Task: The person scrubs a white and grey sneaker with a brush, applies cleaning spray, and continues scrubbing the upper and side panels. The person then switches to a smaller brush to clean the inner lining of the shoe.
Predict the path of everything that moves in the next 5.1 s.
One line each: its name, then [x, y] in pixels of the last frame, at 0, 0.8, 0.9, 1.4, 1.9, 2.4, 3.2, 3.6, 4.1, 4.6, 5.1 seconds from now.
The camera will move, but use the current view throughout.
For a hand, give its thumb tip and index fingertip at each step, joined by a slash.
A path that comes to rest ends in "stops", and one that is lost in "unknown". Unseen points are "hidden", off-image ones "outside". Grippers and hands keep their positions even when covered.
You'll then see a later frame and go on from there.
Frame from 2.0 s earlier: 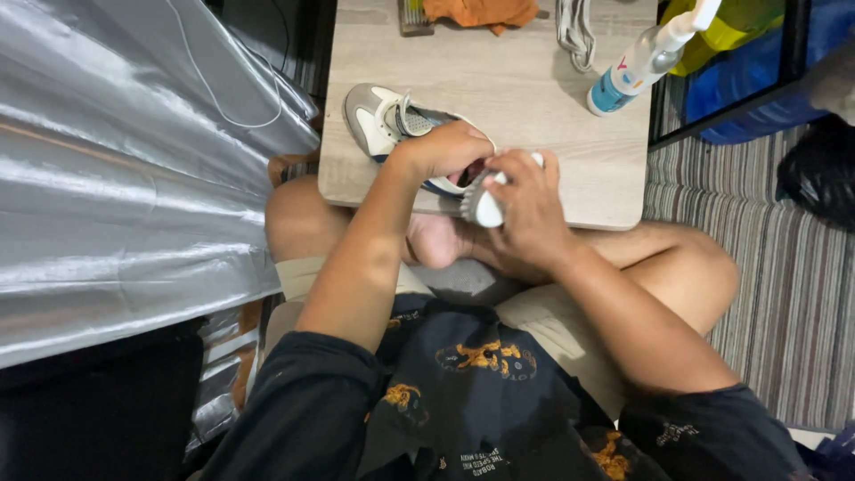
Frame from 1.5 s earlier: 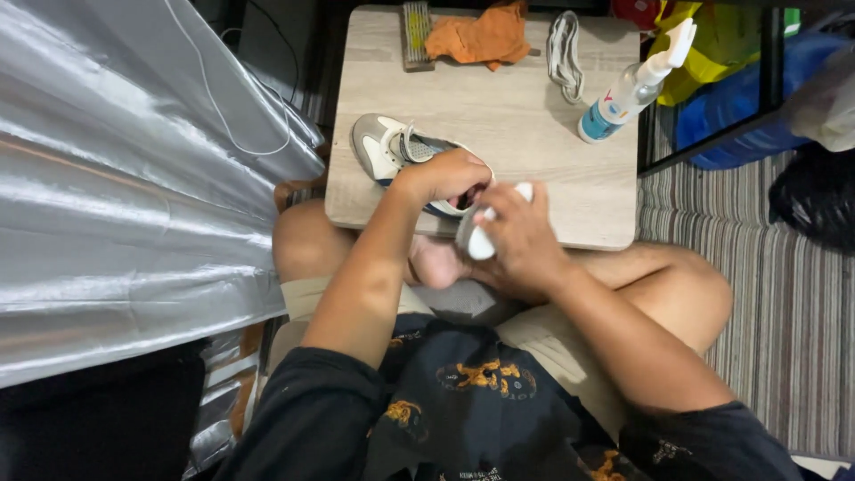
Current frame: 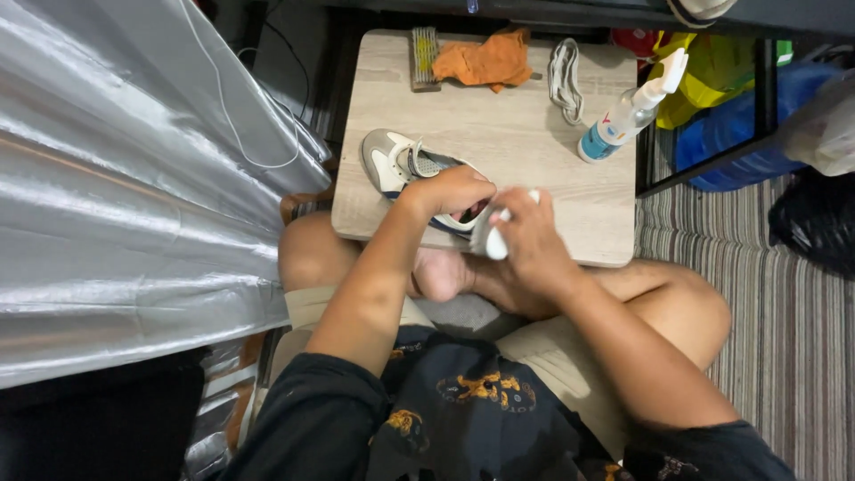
white oval scrub brush: [504, 224] [507, 223] [493, 240] [501, 232] [496, 234] [488, 244] [511, 213] [513, 203] stops
right hand: [491, 241]/[492, 225] [491, 242]/[493, 220] [466, 270]/[471, 245] [488, 249]/[490, 229] [467, 264]/[482, 234] [480, 262]/[472, 247] [494, 230]/[502, 213] [505, 216]/[516, 194] stops

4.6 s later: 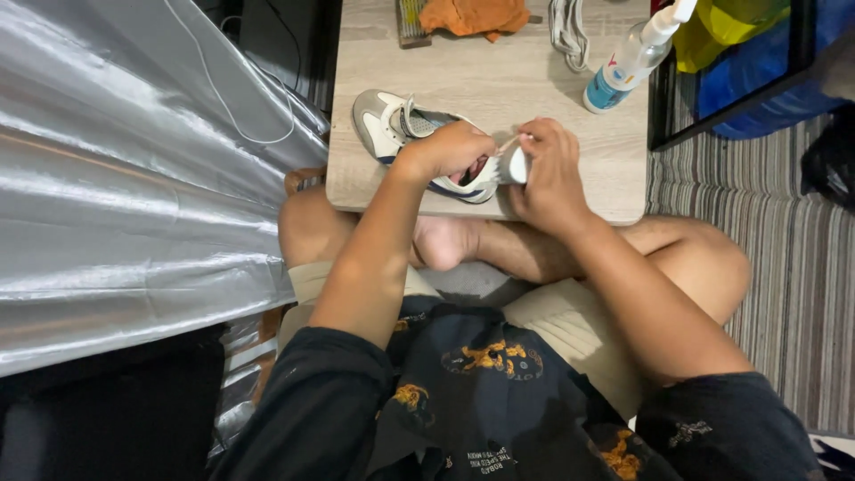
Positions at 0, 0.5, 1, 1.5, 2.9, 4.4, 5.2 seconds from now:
white oval scrub brush: [514, 160] [513, 164] [516, 163] [513, 175] [488, 203] [559, 142] [499, 194]
left hand: [493, 154]/[483, 168] [492, 156]/[482, 169] [492, 154]/[481, 168] [489, 156]/[479, 169] [493, 155]/[478, 169] [481, 195]/[483, 174] [480, 154]/[495, 123]
right hand: [513, 172]/[520, 145] [512, 176]/[517, 151] [504, 173]/[512, 157] [492, 186]/[497, 170] [470, 223]/[467, 215] [560, 168]/[570, 108] [498, 214]/[487, 183]

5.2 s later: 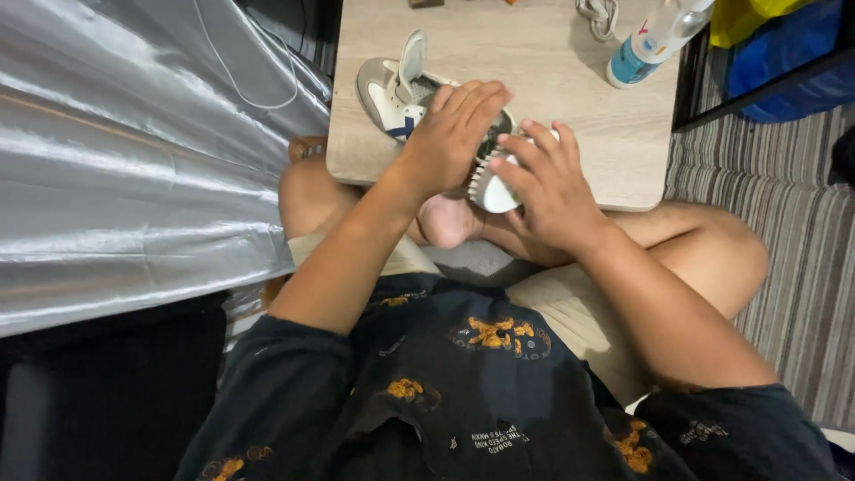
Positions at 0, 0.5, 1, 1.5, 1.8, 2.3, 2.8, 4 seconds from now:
white oval scrub brush: [508, 174] [508, 172] [511, 171] [521, 152] [522, 149] [512, 157] [558, 102] [521, 157]
left hand: [489, 129]/[507, 96] [487, 140]/[492, 127] [505, 155]/[494, 126] [506, 159]/[493, 130] [502, 144]/[494, 126] [492, 132]/[488, 138] [507, 193]/[498, 120] [508, 127]/[512, 131]
right hand: [505, 195]/[495, 162] [471, 223]/[477, 169] [476, 216]/[475, 171] [506, 172]/[486, 149] [512, 166]/[493, 139] [472, 206]/[480, 152] [561, 132]/[578, 65] [516, 137]/[550, 106]

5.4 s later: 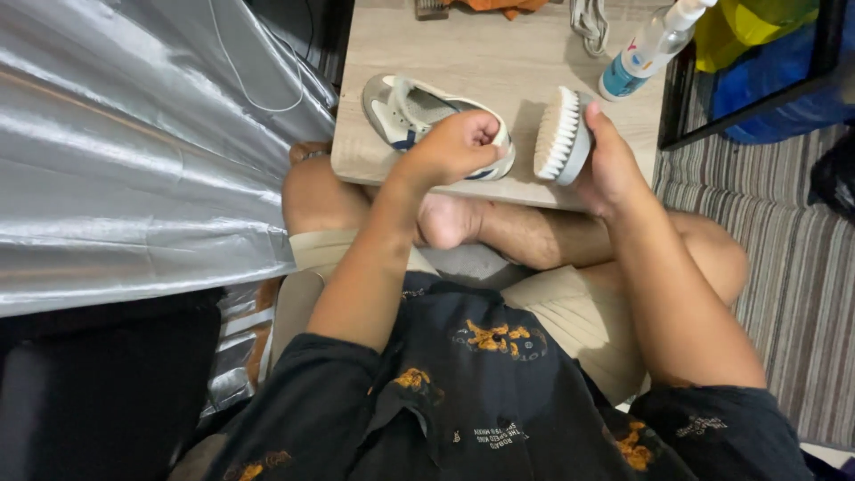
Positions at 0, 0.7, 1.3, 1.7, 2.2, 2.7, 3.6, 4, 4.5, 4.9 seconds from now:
white and grey sneaker: [433, 124] [454, 136] [436, 130] [418, 129] [409, 118] [403, 118] [391, 108] [392, 101] [394, 106] [391, 109]
white oval scrub brush: [564, 136] [559, 162] [569, 126] [552, 112] [550, 84] [543, 70] [538, 63] stops
left hand: [496, 153]/[499, 147] [468, 159]/[494, 141] [489, 136]/[475, 155] [477, 188]/[458, 188] [475, 182]/[453, 182] [459, 175]/[441, 185] [430, 164]/[406, 171] [444, 159]/[419, 170] [457, 146]/[443, 166] [458, 149]/[436, 172]
right hand: [587, 100]/[551, 109] [586, 140]/[561, 108] [558, 132]/[592, 94] [587, 99]/[562, 111] [579, 85]/[581, 92] [521, 103]/[565, 80] [501, 94]/[587, 50] [513, 88]/[585, 52] outside outside

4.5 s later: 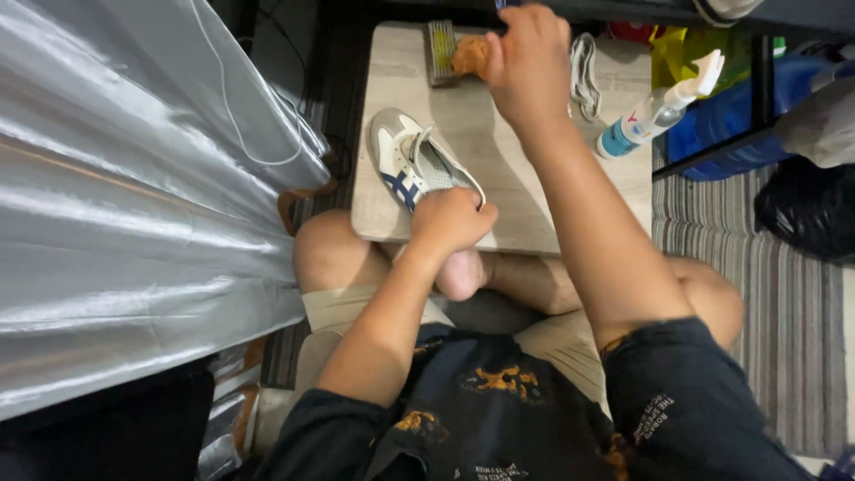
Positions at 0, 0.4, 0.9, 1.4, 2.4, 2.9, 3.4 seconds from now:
white and grey sneaker: [422, 170] [421, 174] [421, 169] [415, 175] [415, 175] [418, 168] [428, 193]
blue toothbrush: [502, 4] outside [536, 143] [546, 220] [558, 220] [567, 215] [568, 201]
clear toothbrush cap: hidden hidden [512, 79] [492, 173] [502, 171] stops
left hand: [488, 208]/[471, 225] [491, 210]/[469, 232] [497, 196]/[484, 211] [500, 174]/[511, 166] [497, 158]/[500, 166] [481, 200]/[455, 184] [505, 228]/[472, 231]
right hand: [494, 38]/[502, 15] [504, 1]/outside [556, 178]/[538, 185] [573, 240]/[559, 251] [563, 247]/[553, 239] [580, 232]/[568, 230] [586, 210]/[585, 205]

